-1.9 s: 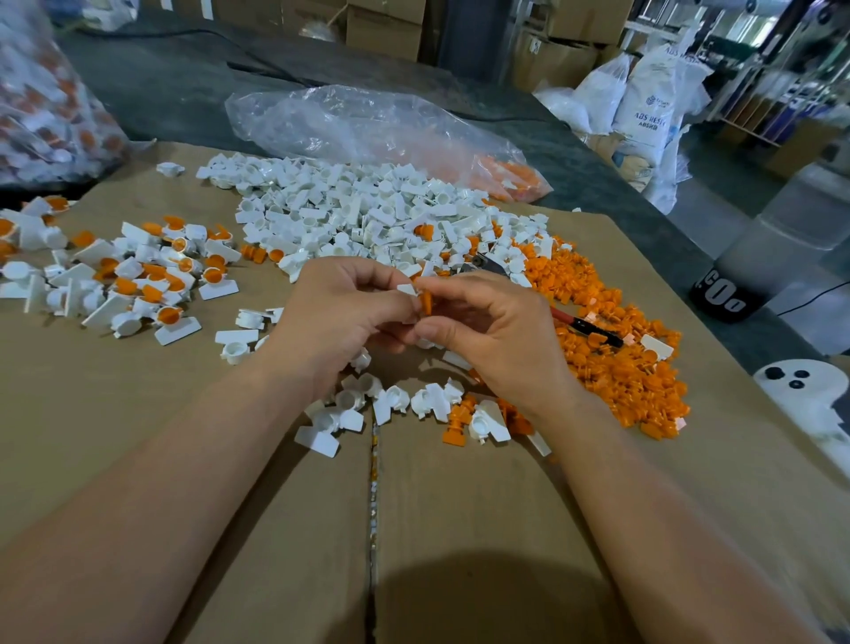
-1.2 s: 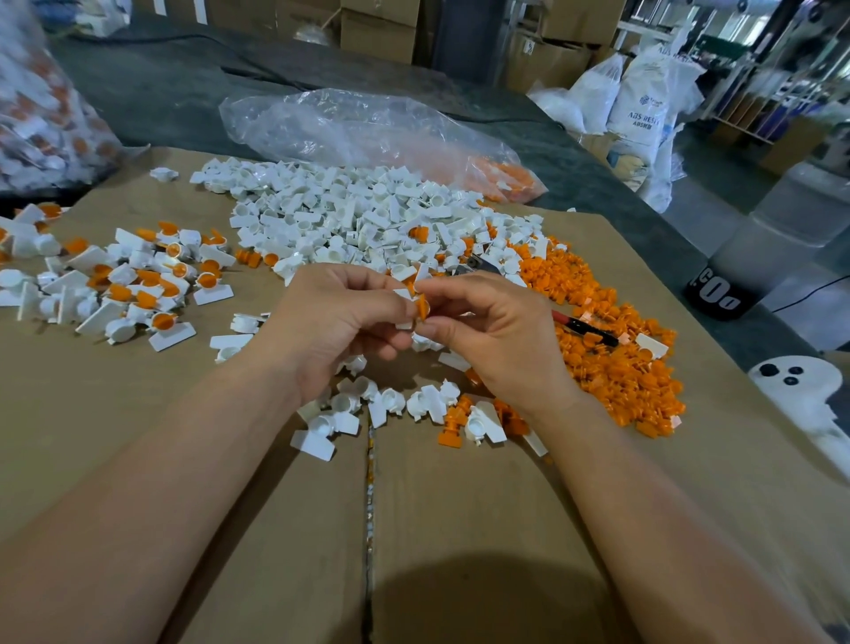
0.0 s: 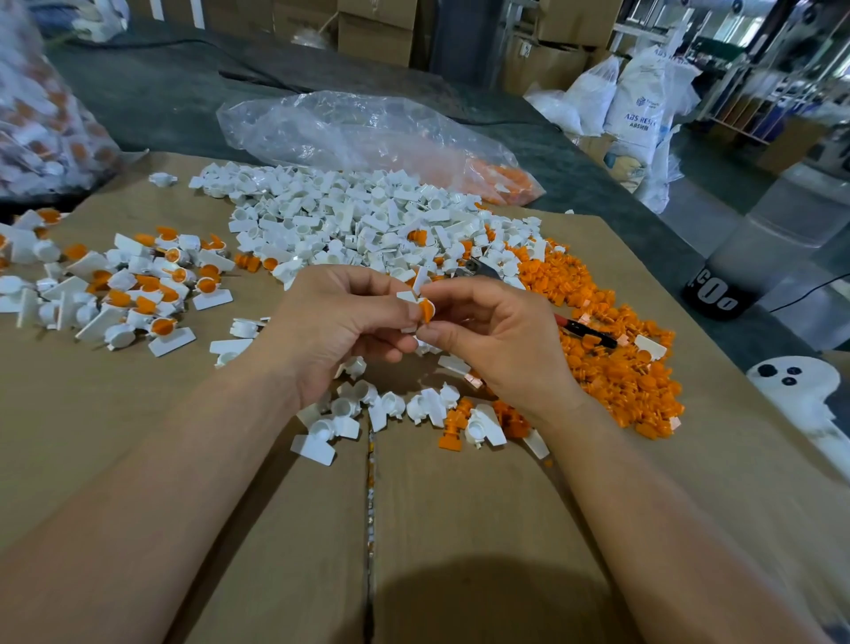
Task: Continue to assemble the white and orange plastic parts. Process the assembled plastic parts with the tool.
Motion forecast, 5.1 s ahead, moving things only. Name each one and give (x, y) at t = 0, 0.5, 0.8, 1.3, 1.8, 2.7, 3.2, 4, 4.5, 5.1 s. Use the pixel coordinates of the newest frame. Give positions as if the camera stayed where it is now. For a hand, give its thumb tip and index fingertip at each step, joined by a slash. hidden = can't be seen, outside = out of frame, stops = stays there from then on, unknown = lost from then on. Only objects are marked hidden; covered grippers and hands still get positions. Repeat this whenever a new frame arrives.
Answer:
pliers with red and black handles: (568, 325) (568, 325) (568, 325) (503, 319) (506, 287) (449, 291) (442, 299) (467, 280) (491, 291) (484, 306)
white and orange plastic assembly: (420, 307) (418, 315) (418, 316) (403, 296) (395, 285) (377, 256) (371, 262) (368, 257) (154, 218) hidden
left hand: (424, 319)/(418, 308) (418, 330)/(416, 321) (420, 329)/(417, 318) (411, 307)/(398, 295) (402, 295)/(392, 285) (383, 262)/(378, 255) (375, 268)/(372, 264) (376, 265)/(372, 265) (161, 219)/(201, 219) (369, 292)/(366, 269)
right hand: (415, 327)/(419, 282) (415, 330)/(416, 282) (413, 330)/(411, 284) (488, 353)/(528, 296) (520, 321)/(525, 269) (469, 326)/(454, 271) (456, 327)/(448, 319) (461, 308)/(478, 267) (474, 313)/(510, 290) (463, 335)/(509, 286)

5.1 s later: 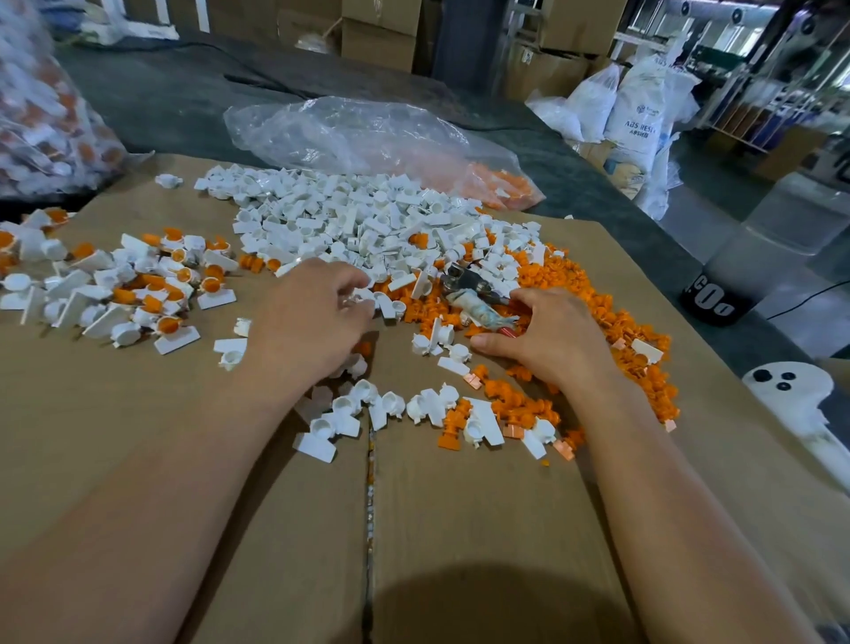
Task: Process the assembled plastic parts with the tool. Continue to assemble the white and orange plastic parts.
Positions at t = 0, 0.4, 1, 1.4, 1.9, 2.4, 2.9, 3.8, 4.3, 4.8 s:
pliers with red and black handles: (483, 308) (481, 308) (568, 320) stops
white plastic part: hidden hidden (375, 296) (387, 299) (408, 310) (415, 308) (408, 300) (416, 309) stops
left hand: (371, 293)/(368, 271) (410, 329)/(404, 286) (382, 307)/(389, 261) (399, 316)/(418, 281) (411, 314)/(416, 288) (422, 319)/(424, 311) (414, 318)/(415, 309) (421, 324)/(422, 316) stops
right hand: (462, 337)/(508, 289) (459, 324)/(505, 290) (485, 280)/(497, 271) (453, 381)/(460, 364) (452, 313)/(426, 285) (434, 323)/(436, 324) (419, 319)/(415, 290) (423, 329)/(424, 305) (424, 328)/(420, 293) (413, 338)/(420, 268)

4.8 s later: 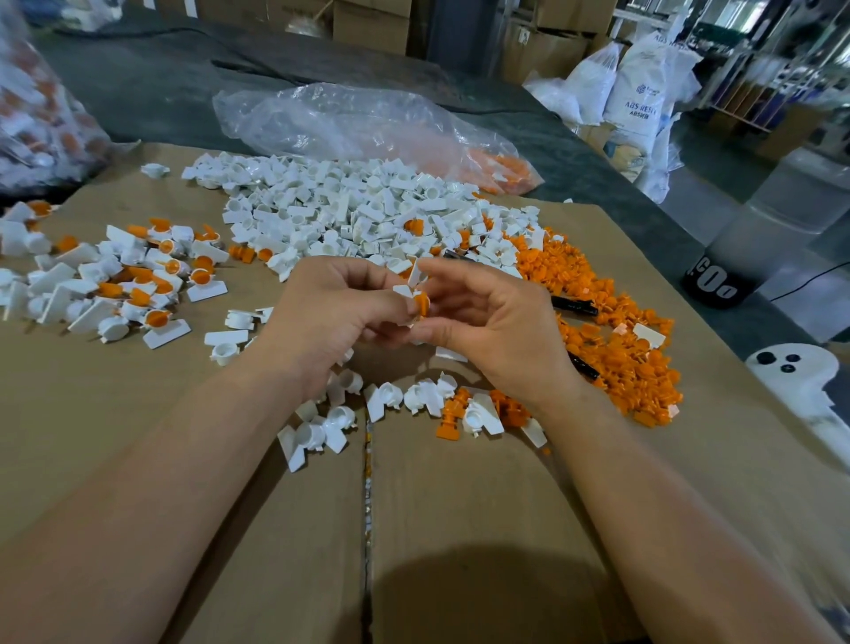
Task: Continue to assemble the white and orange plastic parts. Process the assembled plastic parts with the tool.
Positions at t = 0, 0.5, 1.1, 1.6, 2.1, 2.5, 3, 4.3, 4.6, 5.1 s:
pliers with red and black handles: (566, 304) (566, 304) (566, 304) (566, 304) (566, 304) (566, 304) (494, 302) (452, 277) (448, 280) (439, 286)
white plastic part: (405, 295) (408, 296) (407, 295) (408, 297) (407, 297) (407, 299) (398, 285) (359, 246) (361, 248) (354, 254)
orange plastic part: (422, 304) (424, 303) (424, 304) (427, 307) (425, 307) (425, 309) (413, 290) (378, 244) (380, 246) (370, 252)
left hand: (417, 313)/(412, 306) (422, 316)/(418, 307) (425, 320)/(415, 308) (420, 320)/(420, 310) (416, 319)/(416, 309) (419, 323)/(416, 313) (415, 306)/(405, 294) (379, 252)/(371, 245) (381, 255)/(376, 245) (371, 260)/(367, 256)
right hand: (409, 327)/(415, 254) (417, 314)/(415, 263) (415, 323)/(419, 253) (418, 320)/(410, 274) (416, 316)/(411, 264) (419, 318)/(411, 281) (492, 307)/(521, 257) (454, 303)/(461, 263) (450, 309)/(458, 283) (440, 315)/(451, 312)

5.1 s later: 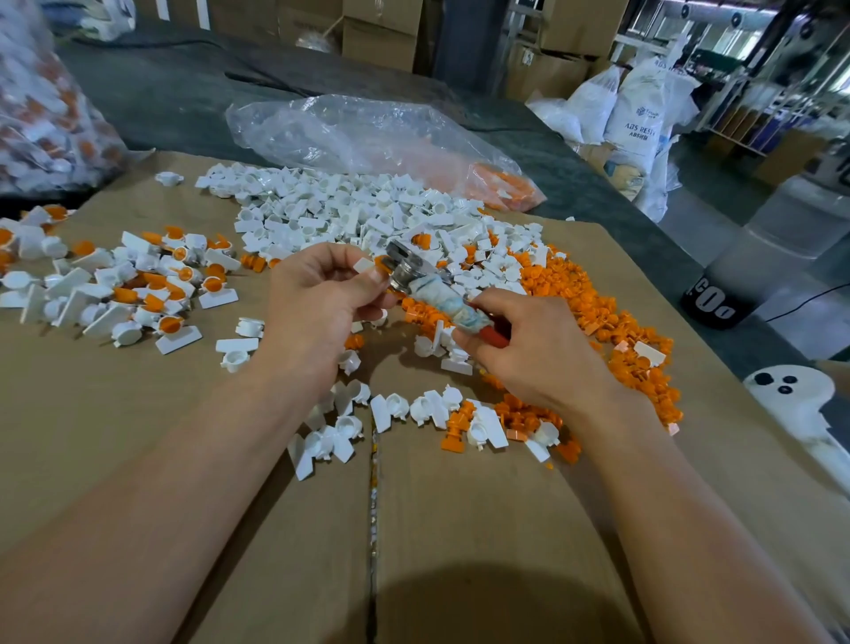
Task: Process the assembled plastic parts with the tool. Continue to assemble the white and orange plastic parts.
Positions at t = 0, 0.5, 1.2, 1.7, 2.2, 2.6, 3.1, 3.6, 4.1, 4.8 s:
pliers with red and black handles: (448, 300) (442, 301) (493, 299) (490, 306) (484, 310) (571, 329) stops
white plastic part: (365, 267) (365, 267) (173, 216) hidden hidden hidden hidden hidden hidden hidden
orange plastic part: (381, 266) (381, 267) (147, 212) hidden hidden hidden hidden hidden hidden hidden
white plastic part: hidden hidden hidden hidden (383, 316) (357, 271) (314, 247) (371, 277) (389, 287) (406, 303)
orange plastic part: hidden hidden hidden hidden hidden hidden hidden hidden (450, 290) (430, 299)
left hand: (381, 273)/(379, 269) (381, 276)/(375, 272) (157, 218)/(204, 215) (362, 282)/(357, 274) (374, 295)/(377, 296) (346, 260)/(353, 271) (309, 241)/(303, 235) (366, 270)/(362, 264) (375, 286)/(402, 279) (414, 307)/(411, 303)
right hand: (447, 329)/(458, 326) (441, 329)/(457, 324) (481, 322)/(521, 283) (477, 334)/(520, 290) (466, 341)/(515, 295) (460, 292)/(484, 255) (336, 384)/(327, 326) (401, 350)/(370, 330) (454, 295)/(438, 267) (435, 300)/(427, 282)

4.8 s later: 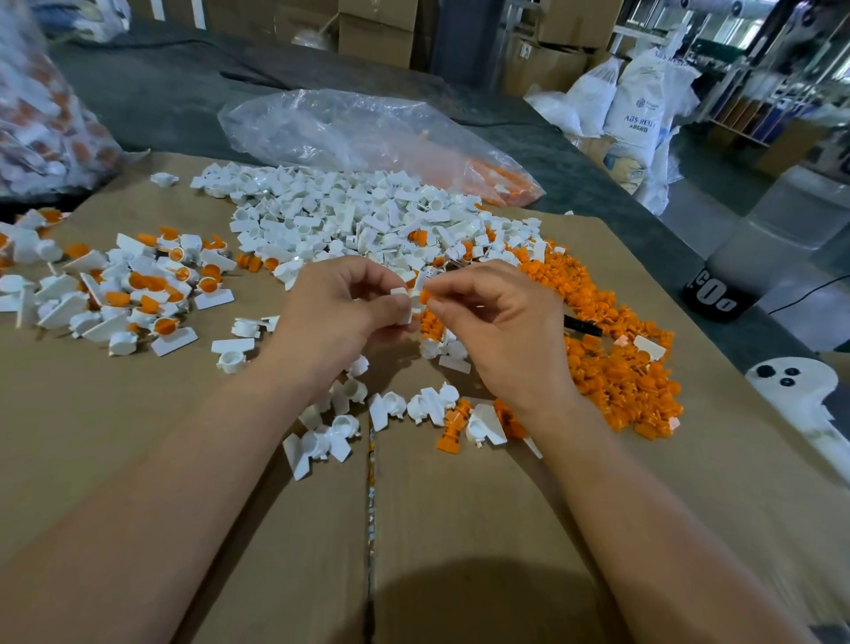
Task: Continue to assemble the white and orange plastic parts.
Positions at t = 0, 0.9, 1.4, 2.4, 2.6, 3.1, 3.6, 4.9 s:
pliers with red and black handles: (575, 324) (575, 324) (575, 324) (575, 324) (575, 324) (575, 324) (575, 324) (488, 315)
orange plastic part: (426, 296) (419, 304) (424, 309) (418, 316) (420, 315) (420, 313) stops
left hand: (410, 304)/(407, 300) (412, 308)/(412, 292) (421, 315)/(418, 299) (409, 327)/(411, 311) (412, 325)/(414, 309) (417, 322)/(408, 295) stops
right hand: (431, 297)/(423, 279) (419, 315)/(415, 281) (420, 317)/(426, 266) (415, 328)/(412, 287) (415, 326)/(412, 285) (411, 329)/(409, 279) (412, 325)/(410, 280) (474, 358)/(516, 288)

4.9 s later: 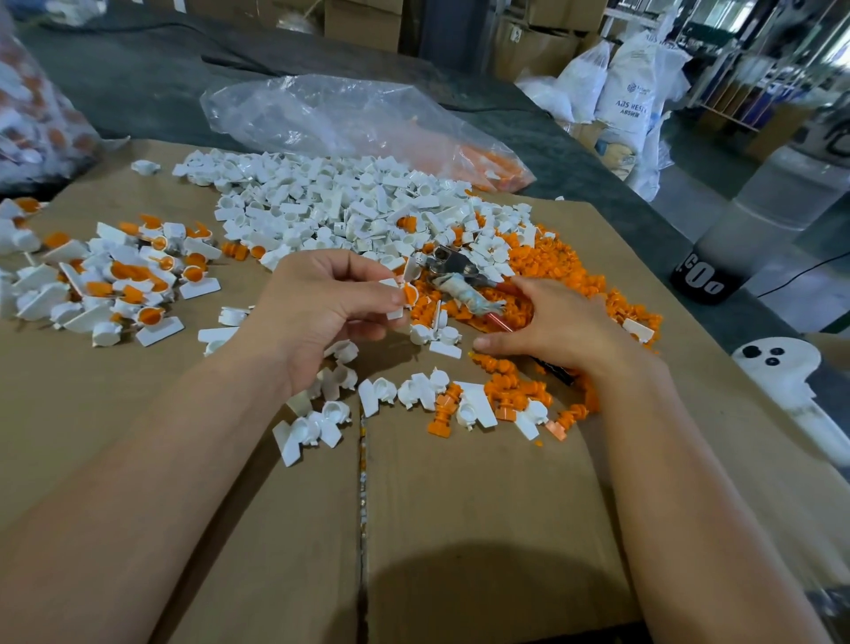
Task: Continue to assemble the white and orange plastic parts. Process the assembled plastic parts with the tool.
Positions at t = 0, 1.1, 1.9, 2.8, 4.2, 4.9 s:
pliers with red and black handles: (478, 300) (477, 233) (426, 279) (419, 287) (475, 287) (472, 288)
white plastic part: (396, 292) (371, 266) (347, 248) (343, 257) (206, 202) hidden
orange plastic part: (410, 293) (387, 264) (363, 247) (357, 255) (184, 192) hidden
left hand: (406, 304)/(395, 282) (386, 270)/(373, 259) (365, 253)/(353, 243) (356, 263)/(352, 259) (194, 198)/(235, 210) (352, 278)/(342, 273)
right hand: (465, 343)/(506, 273) (476, 272)/(486, 243) (428, 321)/(438, 283) (423, 325)/(424, 306) (461, 315)/(504, 289) (455, 303)/(506, 272)

